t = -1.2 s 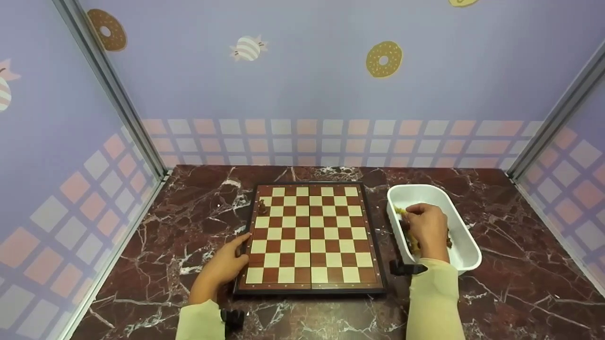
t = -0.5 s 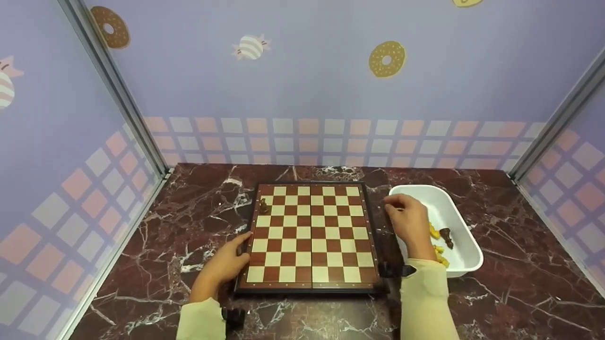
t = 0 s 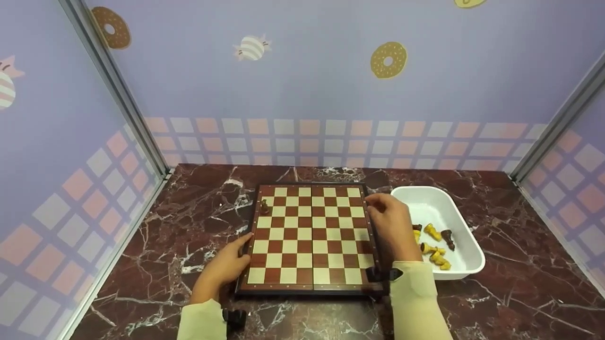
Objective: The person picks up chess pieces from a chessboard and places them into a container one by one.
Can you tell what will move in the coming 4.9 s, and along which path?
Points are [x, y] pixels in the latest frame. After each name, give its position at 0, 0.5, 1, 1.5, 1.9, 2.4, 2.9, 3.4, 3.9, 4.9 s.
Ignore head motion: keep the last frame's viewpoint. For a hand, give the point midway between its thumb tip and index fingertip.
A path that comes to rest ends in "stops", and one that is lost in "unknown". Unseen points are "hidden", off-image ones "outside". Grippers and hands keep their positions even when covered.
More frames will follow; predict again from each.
dark brown chess piece: [265, 206] [265, 206] [265, 206] [265, 206] [265, 206] [265, 206] [264, 202] [264, 202] [269, 199] [283, 212]
right hand: [365, 200] [332, 199] [301, 194] [276, 193] [269, 194] [262, 200] [260, 202] [259, 200] [260, 196] [275, 205]

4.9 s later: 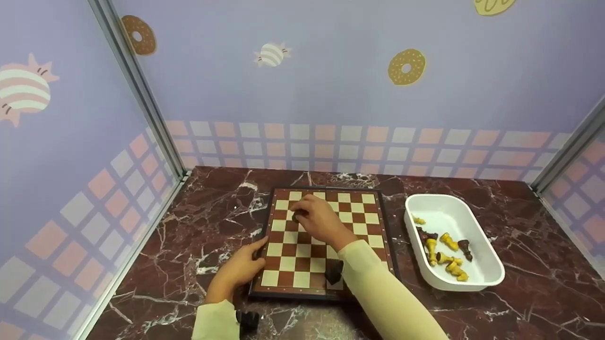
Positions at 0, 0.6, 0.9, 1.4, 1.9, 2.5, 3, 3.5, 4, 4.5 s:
dark brown chess piece: [298, 216] [314, 224] [327, 224] [345, 228] [362, 227] [389, 219] [436, 211] [454, 223] [448, 240] [443, 260]
right hand: [290, 209] [308, 217] [320, 218] [340, 221] [360, 219] [387, 211] [437, 201] [453, 212] [445, 229] [440, 254]

